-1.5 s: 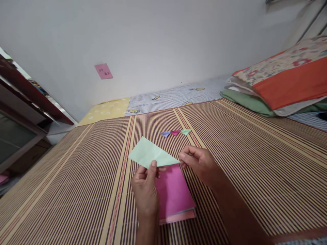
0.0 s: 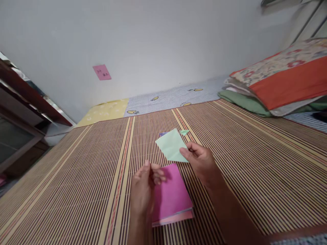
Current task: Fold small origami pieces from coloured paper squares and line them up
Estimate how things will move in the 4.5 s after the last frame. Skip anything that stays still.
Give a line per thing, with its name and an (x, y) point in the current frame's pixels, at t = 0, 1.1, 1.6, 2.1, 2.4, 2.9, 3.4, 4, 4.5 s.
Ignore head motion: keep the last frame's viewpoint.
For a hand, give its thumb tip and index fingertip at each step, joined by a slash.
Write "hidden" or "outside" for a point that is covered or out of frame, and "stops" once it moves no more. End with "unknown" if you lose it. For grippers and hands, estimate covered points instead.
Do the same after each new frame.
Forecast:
light green origami paper: (172, 146) (155, 158) (160, 156) (165, 158) (167, 159) (171, 155) (163, 163) (158, 162) (163, 167)
left hand: (155, 161)/(162, 170) (157, 163)/(163, 171) (163, 163)/(167, 165) (167, 164)/(170, 166) (169, 165)/(172, 167) (172, 170)/(170, 166) (164, 165)/(165, 170) (158, 165)/(160, 169) (167, 169)/(166, 170)
right hand: (178, 149)/(181, 156) (166, 165)/(166, 168) (171, 159)/(174, 164) (173, 158)/(172, 157) (173, 159)/(174, 162) (176, 152)/(177, 158) (167, 172)/(169, 168) (170, 166)/(177, 174) (175, 165)/(183, 174)

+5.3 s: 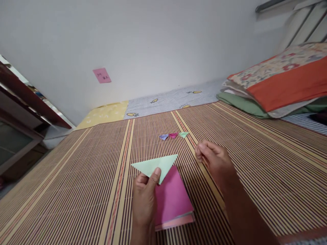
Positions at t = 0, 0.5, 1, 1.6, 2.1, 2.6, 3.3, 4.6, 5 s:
light green origami paper: (156, 167) (163, 169) (171, 169) (169, 176) (165, 164) (168, 175) (169, 169) (164, 173) (159, 180)
left hand: (160, 168)/(161, 165) (167, 170)/(168, 164) (177, 176)/(179, 180) (163, 170)/(163, 174) (168, 171)/(166, 175) (162, 169)/(162, 177) (161, 167)/(163, 171) (162, 178)/(160, 159) (159, 178)/(156, 162)
right hand: (193, 147)/(197, 160) (179, 156)/(177, 157) (174, 162)/(174, 166) (170, 168)/(172, 174) (170, 161)/(170, 163) (166, 165)/(169, 169) (168, 169)/(173, 175) (169, 171)/(159, 167) (163, 171)/(158, 169)

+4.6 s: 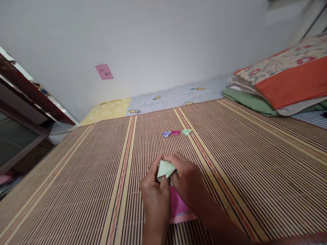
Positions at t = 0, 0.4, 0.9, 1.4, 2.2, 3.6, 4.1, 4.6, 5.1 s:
light green origami paper: (166, 169) (162, 177) (168, 172) (161, 178) (167, 175) (177, 170) (178, 175) (173, 175) (171, 183)
left hand: (164, 175)/(162, 156) (162, 175)/(159, 159) (168, 176)/(166, 158) (156, 166)/(148, 157) (163, 166)/(163, 171) (168, 169)/(165, 173) (168, 169)/(165, 170) (169, 169)/(167, 175) (170, 173)/(166, 177)
right hand: (172, 168)/(161, 164) (166, 168)/(160, 166) (170, 164)/(168, 164) (167, 167)/(159, 159) (166, 164)/(167, 170) (177, 155)/(177, 161) (175, 159)/(177, 166) (170, 169)/(170, 176) (170, 167)/(173, 174)

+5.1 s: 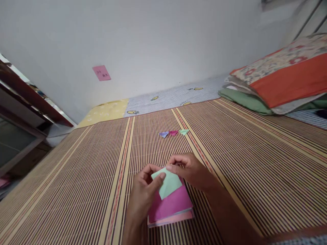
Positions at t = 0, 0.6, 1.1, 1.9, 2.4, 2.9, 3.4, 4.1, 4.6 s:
light green origami paper: (167, 182) (163, 189) (158, 180) (167, 177) (161, 174) (157, 175) (159, 172) (160, 177) (157, 177)
left hand: (166, 172)/(162, 176) (163, 172)/(161, 177) (152, 165)/(152, 169) (160, 169)/(160, 181) (152, 167)/(160, 166) (148, 163)/(157, 166) (156, 174)/(159, 168) (158, 171)/(160, 168) (156, 171)/(159, 169)
right hand: (167, 167)/(170, 174) (162, 176)/(172, 183) (163, 169)/(165, 174) (164, 163)/(167, 170) (164, 161)/(162, 160) (164, 175)/(160, 172) (166, 161)/(167, 168) (164, 169)/(163, 173) (159, 180)/(160, 172)

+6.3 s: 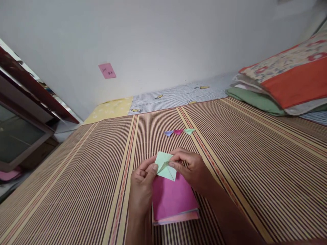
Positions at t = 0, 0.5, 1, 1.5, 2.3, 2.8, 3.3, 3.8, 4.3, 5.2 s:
light green origami paper: (166, 166) (170, 166) (172, 167) (171, 172) (175, 176) (176, 177) (175, 175) (170, 173) stops
left hand: (159, 164)/(159, 156) (162, 163)/(164, 157) (168, 163)/(166, 161) (165, 162)/(165, 167) (169, 164)/(170, 172) (171, 166)/(171, 174) (170, 165)/(169, 170) (167, 164)/(166, 169) (168, 167)/(167, 173) (174, 169)/(171, 174)
right hand: (170, 161)/(171, 167) (173, 158)/(174, 163) (173, 159)/(175, 165) (172, 161)/(172, 162) (173, 163)/(178, 167) (174, 162)/(178, 168) (172, 165)/(175, 165) (172, 165)/(175, 171) (172, 168)/(174, 174) (172, 157)/(174, 165)

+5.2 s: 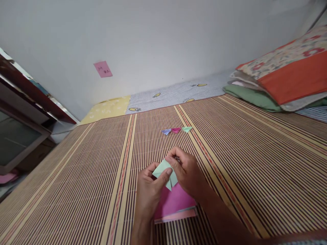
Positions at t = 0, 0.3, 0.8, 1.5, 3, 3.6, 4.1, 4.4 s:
light green origami paper: (167, 174) (172, 169) (170, 175) (166, 173) (173, 167) (175, 185) (160, 157) (166, 157)
left hand: (171, 168)/(168, 172) (167, 166)/(168, 172) (172, 172)/(171, 176) (167, 169)/(166, 167) (169, 165)/(173, 170) (173, 170)/(168, 175) (152, 160)/(146, 162) (167, 166)/(162, 162)
right hand: (169, 156)/(170, 164) (174, 153)/(175, 160) (168, 159)/(171, 165) (166, 171)/(172, 174) (169, 158)/(173, 164) (167, 180)/(171, 183) (163, 166)/(163, 158) (169, 159)/(171, 161)

